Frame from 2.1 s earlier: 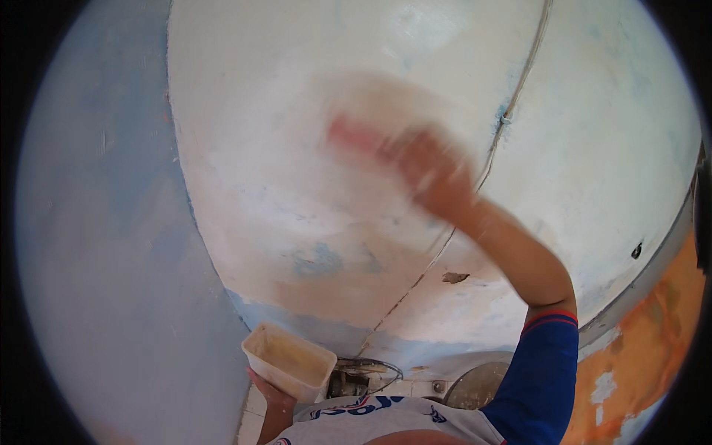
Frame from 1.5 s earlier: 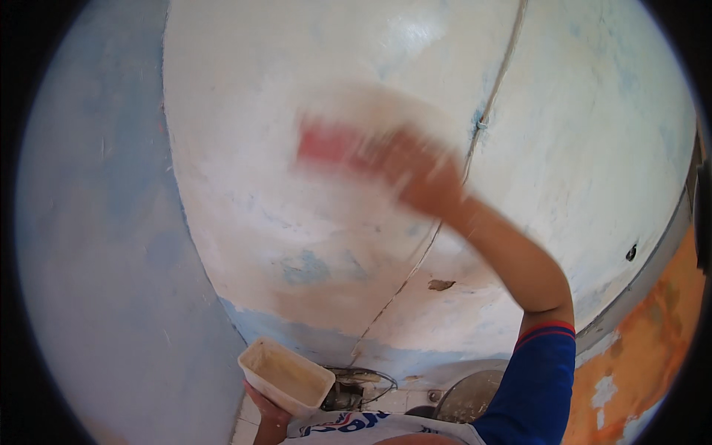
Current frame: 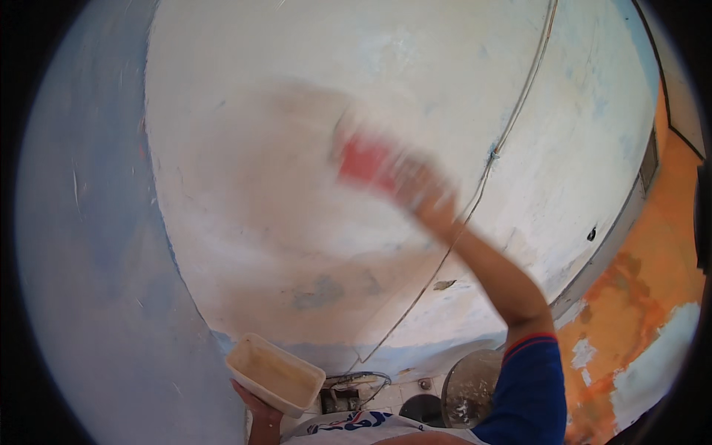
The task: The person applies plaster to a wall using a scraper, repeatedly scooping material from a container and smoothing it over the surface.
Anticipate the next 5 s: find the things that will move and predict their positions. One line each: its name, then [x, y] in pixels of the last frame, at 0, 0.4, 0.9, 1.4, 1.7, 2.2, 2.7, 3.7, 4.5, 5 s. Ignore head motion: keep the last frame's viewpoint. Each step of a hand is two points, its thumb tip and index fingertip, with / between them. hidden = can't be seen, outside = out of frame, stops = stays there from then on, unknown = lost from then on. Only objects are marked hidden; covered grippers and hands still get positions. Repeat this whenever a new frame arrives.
red plastic scraper: [369, 161] [502, 18] [318, 293] [349, 356] [388, 363] [379, 364] [372, 369] [364, 392] [364, 391] [376, 373]
rectangular plastic plaster container: [275, 375] [251, 380] [248, 370] [271, 360] [315, 368] [326, 367] [318, 370] [316, 383] [322, 381] [327, 380]
left hand: [231, 382]/[254, 360] [209, 383]/[232, 365] [205, 359]/[230, 345] [228, 337]/[261, 320] [248, 350]/[275, 326] [254, 382]/[268, 345] [253, 400]/[257, 357] [257, 422]/[258, 377] [261, 419]/[266, 372] [261, 419]/[270, 373]
right hand: [403, 186]/[395, 166] [504, 64]/[503, 42] [328, 318]/[335, 305] [361, 379]/[374, 363] [407, 377]/[413, 360] [405, 364]/[399, 354] [397, 362]/[386, 358] [389, 380]/[375, 377] [391, 377]/[380, 373] [402, 369]/[395, 363]

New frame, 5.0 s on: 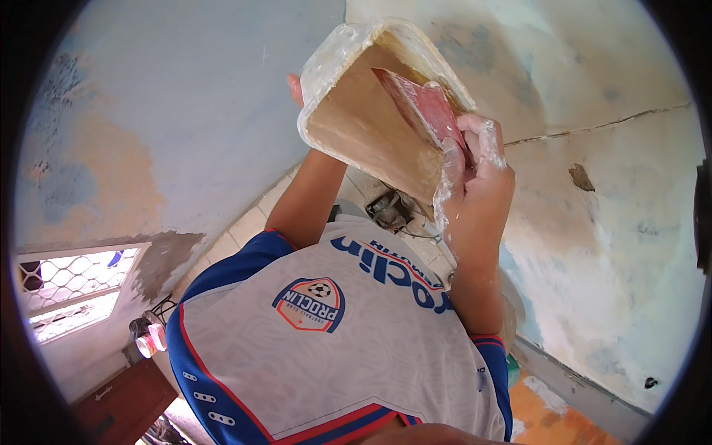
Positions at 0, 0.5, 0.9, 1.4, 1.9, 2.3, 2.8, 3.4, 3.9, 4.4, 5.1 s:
red plastic scraper: [425, 108] [445, 129] [446, 144] [458, 135] [448, 105] [449, 80] [463, 71] [437, 54] [430, 79] [452, 96] [465, 52]
rectangular plastic plaster container: [384, 111] [392, 112] [399, 112] [396, 107] [393, 98] [391, 83] [395, 80] [394, 60] [391, 71] [401, 90] [405, 78]
right hand: [455, 144]/[456, 124] [460, 176]/[468, 163] [453, 188]/[459, 180] [458, 181]/[471, 164] [451, 140]/[466, 116] [447, 110]/[466, 92] [470, 93]/[480, 83] [448, 67]/[456, 67] [439, 91]/[449, 90] [463, 118]/[471, 107] [482, 74]/[489, 68]

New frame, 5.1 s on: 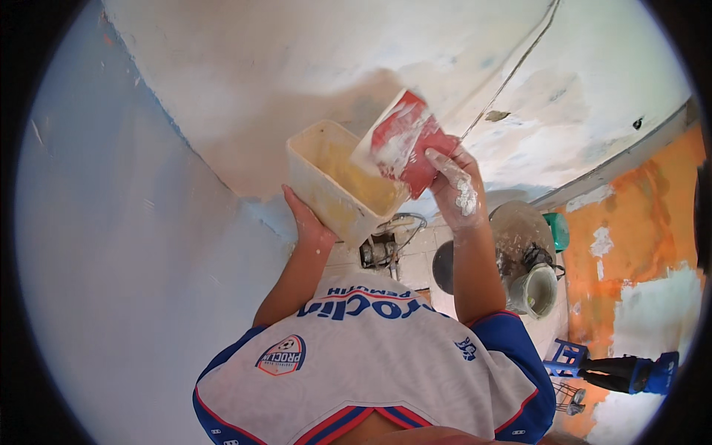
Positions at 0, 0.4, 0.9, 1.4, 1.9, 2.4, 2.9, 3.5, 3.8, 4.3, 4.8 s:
red plastic scraper: [405, 141] [415, 161] [423, 159] [420, 165] [444, 125] hidden hidden hidden outside [431, 5] outside
rectangular plastic plaster container: [342, 180] [341, 178] [355, 176] [359, 174] [365, 177] [353, 184] [331, 178] [334, 188] [329, 186] [319, 193] [311, 199]
left hand: [286, 186]/[316, 165] [286, 181]/[317, 162] [298, 175]/[328, 157] [303, 173]/[336, 155] [305, 176]/[336, 157] [294, 186]/[325, 165] [268, 190]/[297, 166] [272, 198]/[303, 176] [265, 194]/[296, 172] [262, 198]/[293, 181] [257, 203]/[288, 184]
right hand: [435, 150]/[428, 137] [430, 168]/[426, 158] [439, 168]/[434, 161] [447, 168]/[438, 156] [475, 139]/[461, 120] unknown

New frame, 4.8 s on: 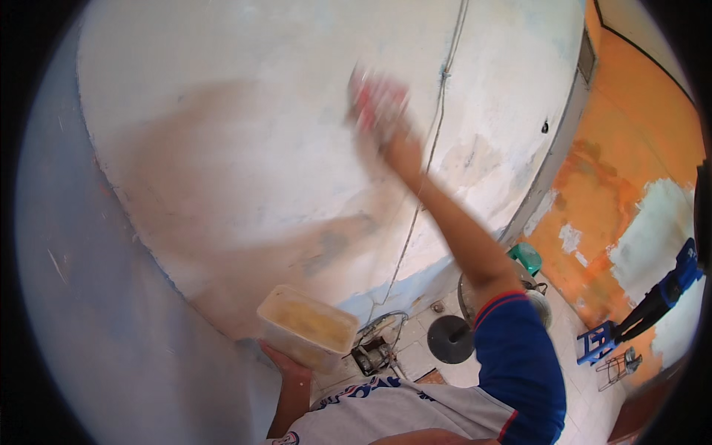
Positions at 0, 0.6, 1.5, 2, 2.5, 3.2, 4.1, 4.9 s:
red plastic scraper: [376, 100] [405, 34] [386, 71] [367, 128] [351, 179] [379, 137] [467, 4] outside
rectangular plastic plaster container: [306, 327] [312, 326] [345, 340] [340, 346] [305, 340] [293, 339] stops
left hand: [260, 341]/[281, 319] [270, 336]/[291, 315] [311, 370]/[318, 336] [310, 382]/[312, 348] [269, 370]/[278, 338] [250, 356]/[269, 331] stops
right hand: [386, 130]/[382, 111] [414, 66]/[415, 49] [405, 82]/[397, 65] [389, 124]/[378, 108] [372, 168]/[359, 153] [412, 143]/[401, 126] [466, 32]/[466, 13] outside

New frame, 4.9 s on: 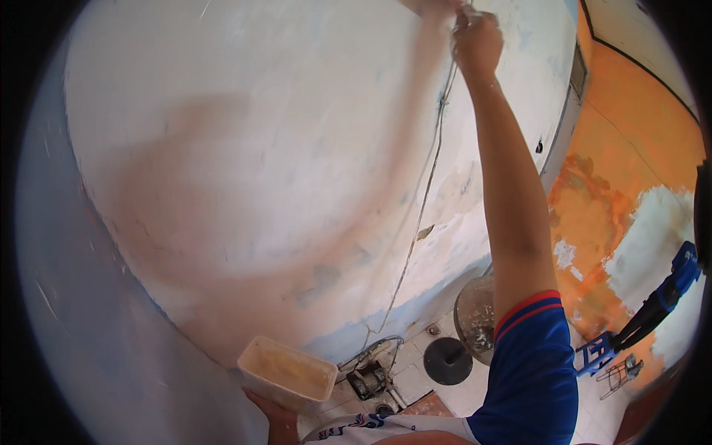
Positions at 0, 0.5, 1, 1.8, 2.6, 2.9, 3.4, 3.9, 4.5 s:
red plastic scraper: [456, 7] [420, 167] [354, 223] [328, 232] [364, 208] outside [379, 159] [349, 201] [345, 87]
rectangular plastic plaster container: [286, 375] [281, 375] [282, 371] [277, 372] [288, 370] [301, 362] [323, 373] [339, 382] [333, 378]
left hand: [243, 387]/[263, 363] [240, 392]/[258, 367] [242, 388]/[259, 365] [234, 389]/[250, 365] [246, 389]/[261, 361] [261, 387]/[275, 356] [287, 402]/[293, 369] [307, 415]/[310, 383] [300, 414]/[305, 382]
right hand: [457, 22]/[462, 13] [431, 186]/[425, 169] [378, 237]/[368, 213] [367, 241]/[349, 227] [396, 216]/[387, 201] [458, 23]/[459, 12] [415, 165]/[408, 150] [370, 199]/[357, 194] [373, 104]/[373, 86]

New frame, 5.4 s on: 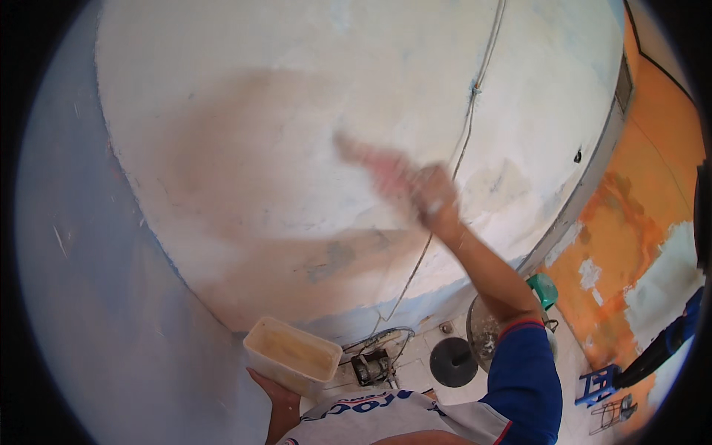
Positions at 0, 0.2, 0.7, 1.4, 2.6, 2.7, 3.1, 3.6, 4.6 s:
red plastic scraper: [384, 169] [471, 25] [398, 216] [367, 201] [344, 211] [400, 131] [330, 217] [358, 120] [344, 190]
rectangular plastic plaster container: [291, 355] [288, 355] [289, 347] [286, 347] [269, 360] [269, 357] [268, 360] [266, 358] [306, 352]
left hand: [246, 368]/[267, 345] [243, 366]/[264, 346] [244, 354]/[267, 336] [241, 355]/[265, 337] [226, 368]/[246, 347] [226, 368]/[247, 347] [225, 372]/[245, 351] [226, 369]/[246, 348] [268, 377]/[277, 346]
right hand: [413, 179]/[403, 167] [471, 61]/[470, 42] [402, 233]/[401, 221] [392, 217]/[386, 204] [372, 229]/[362, 209] [412, 164]/[408, 143] [354, 228]/[339, 215] [371, 160]/[364, 139] [377, 177]/[365, 172]

